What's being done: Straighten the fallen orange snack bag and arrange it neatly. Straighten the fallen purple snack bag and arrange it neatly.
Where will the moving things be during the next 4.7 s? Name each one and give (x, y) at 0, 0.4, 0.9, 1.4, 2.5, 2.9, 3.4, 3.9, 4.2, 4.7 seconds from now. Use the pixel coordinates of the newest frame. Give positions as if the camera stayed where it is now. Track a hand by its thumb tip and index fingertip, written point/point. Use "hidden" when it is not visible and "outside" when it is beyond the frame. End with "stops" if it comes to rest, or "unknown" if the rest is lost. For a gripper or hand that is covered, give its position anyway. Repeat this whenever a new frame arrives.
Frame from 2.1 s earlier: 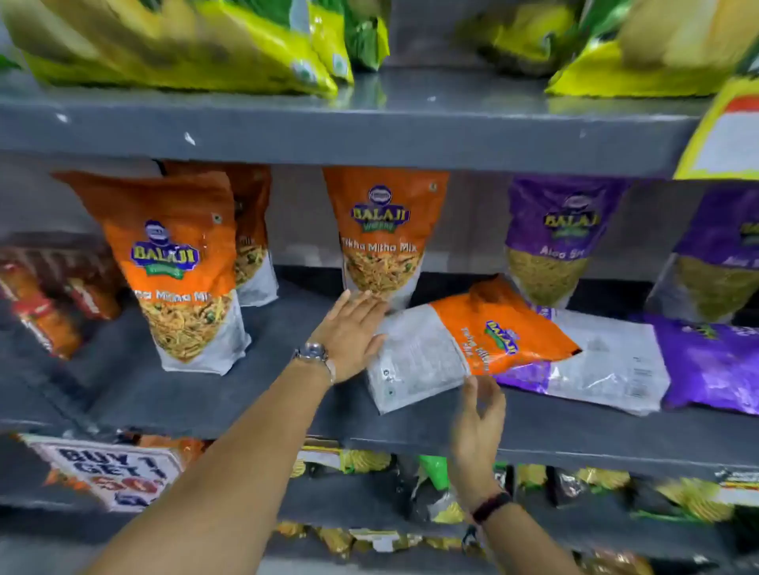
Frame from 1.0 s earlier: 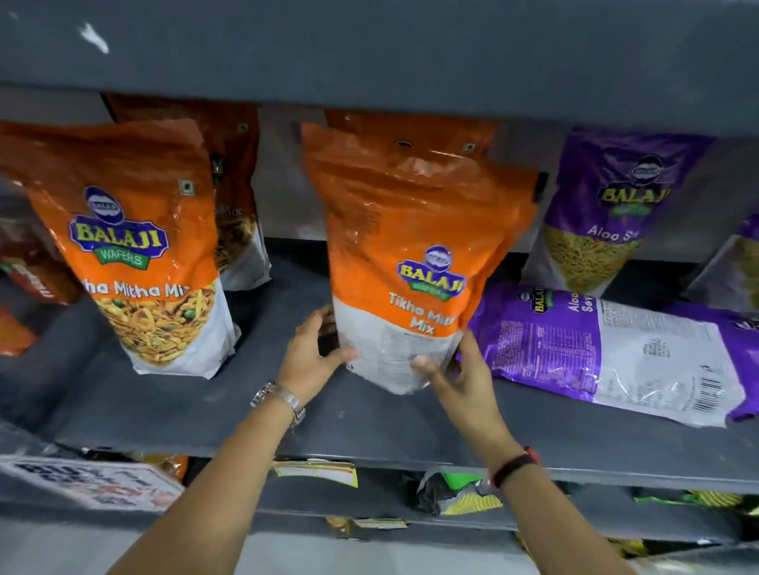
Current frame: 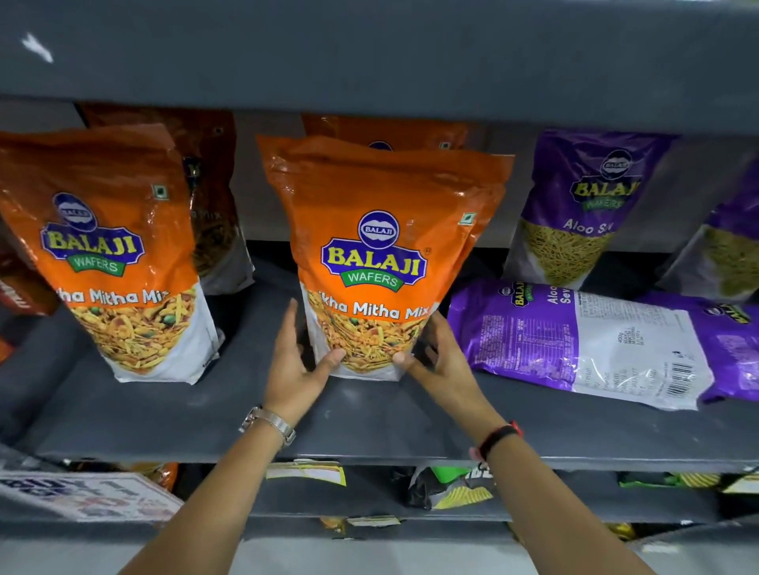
purple Balaji Aloo Sev bag: (579, 344) (549, 344) (531, 345) (565, 278) (567, 271) (571, 274) (620, 266) stops
purple Balaji Aloo Sev bag: (726, 344) (726, 344) (726, 344) (726, 344) (726, 344) (726, 344) (709, 361) (678, 356) (667, 313) (678, 282)
left hand: (343, 343)/(300, 300) (504, 379)/(486, 388) (524, 362)/(534, 365) (557, 303)/(567, 288) (563, 362)/(525, 314) (526, 345)/(524, 309) (741, 413)/(722, 404) outside outside outside/(756, 327)
right hand: (392, 351)/(412, 304) (587, 300)/(579, 285) (645, 329)/(635, 322) (614, 373)/(612, 327) (619, 365)/(641, 310) (591, 352)/(624, 312) outside outside outside outside

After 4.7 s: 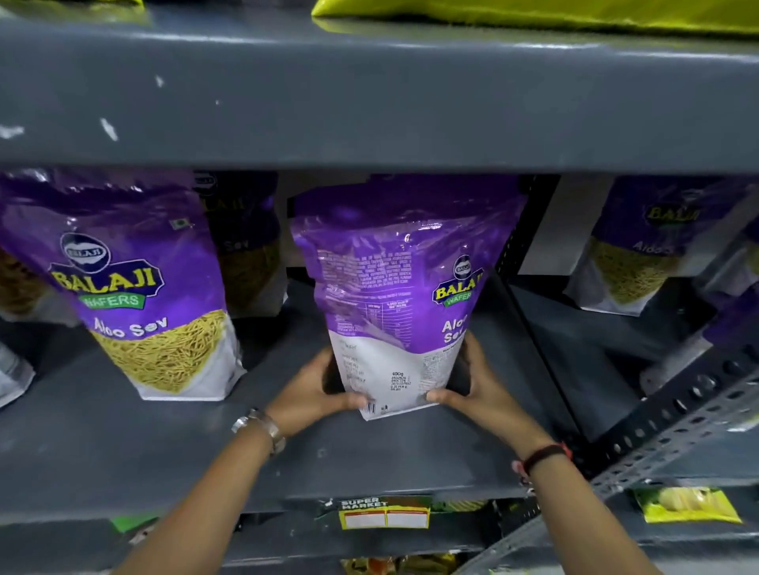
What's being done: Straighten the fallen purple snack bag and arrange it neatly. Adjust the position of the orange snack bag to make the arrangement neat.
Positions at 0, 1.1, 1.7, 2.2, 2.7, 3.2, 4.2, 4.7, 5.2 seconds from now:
purple Balaji Aloo Sev bag: (125, 288) (125, 288) (125, 288) (125, 288) (125, 288) (160, 288) (202, 323) (203, 322) (216, 335)
purple Balaji Aloo Sev bag: (401, 296) (394, 287) (425, 303) (445, 313) (459, 321) stops
left hand: (370, 403)/(363, 344) (368, 395)/(354, 344) (390, 416)/(367, 377) (404, 433)/(380, 385) (358, 419)/(326, 366) (171, 408)/(126, 341) (173, 438)/(158, 402) (167, 440)/(153, 394) outside
right hand: (424, 398)/(442, 329) (437, 341)/(424, 321) (440, 416)/(451, 372) (461, 434)/(473, 390) (473, 423)/(503, 399) (201, 412)/(250, 345) (225, 442)/(251, 392) (222, 446)/(257, 388) (4, 439)/(11, 398)

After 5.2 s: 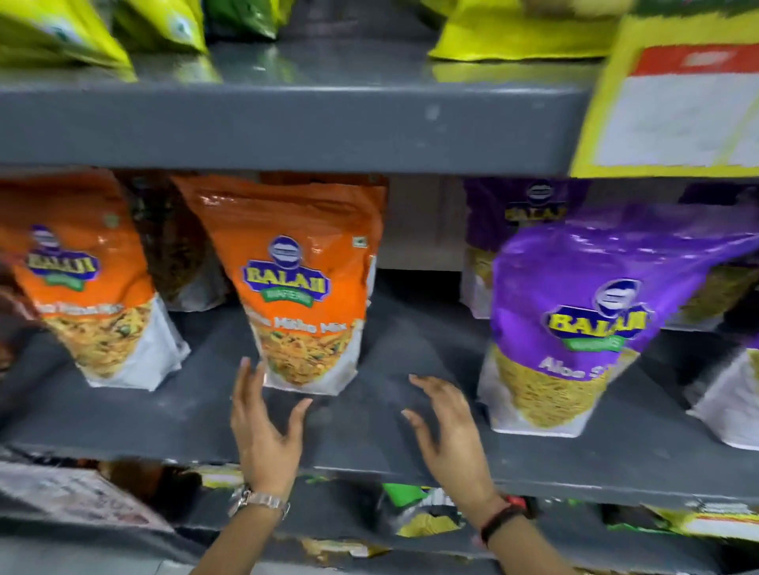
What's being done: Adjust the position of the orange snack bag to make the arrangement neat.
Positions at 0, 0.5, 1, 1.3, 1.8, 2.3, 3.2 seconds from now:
orange Balaji Tikha Mitha Mix bag: (291, 285) (308, 284) (318, 311) (322, 310) (299, 307) stops
orange Balaji Tikha Mitha Mix bag: (77, 282) (77, 282) (77, 282) (77, 282) (77, 282) (88, 280) (101, 295)
left hand: (310, 388)/(267, 360) (284, 381)/(269, 341) (285, 410)/(269, 368) (285, 410)/(269, 368) (242, 397)/(221, 346) (65, 371)/(50, 330) (100, 404)/(81, 353)
right hand: (404, 408)/(408, 373) (308, 391)/(340, 344) (317, 419)/(349, 373) (317, 421)/(351, 377) (310, 408)/(348, 370) (93, 383)/(161, 321) (104, 412)/(147, 356)

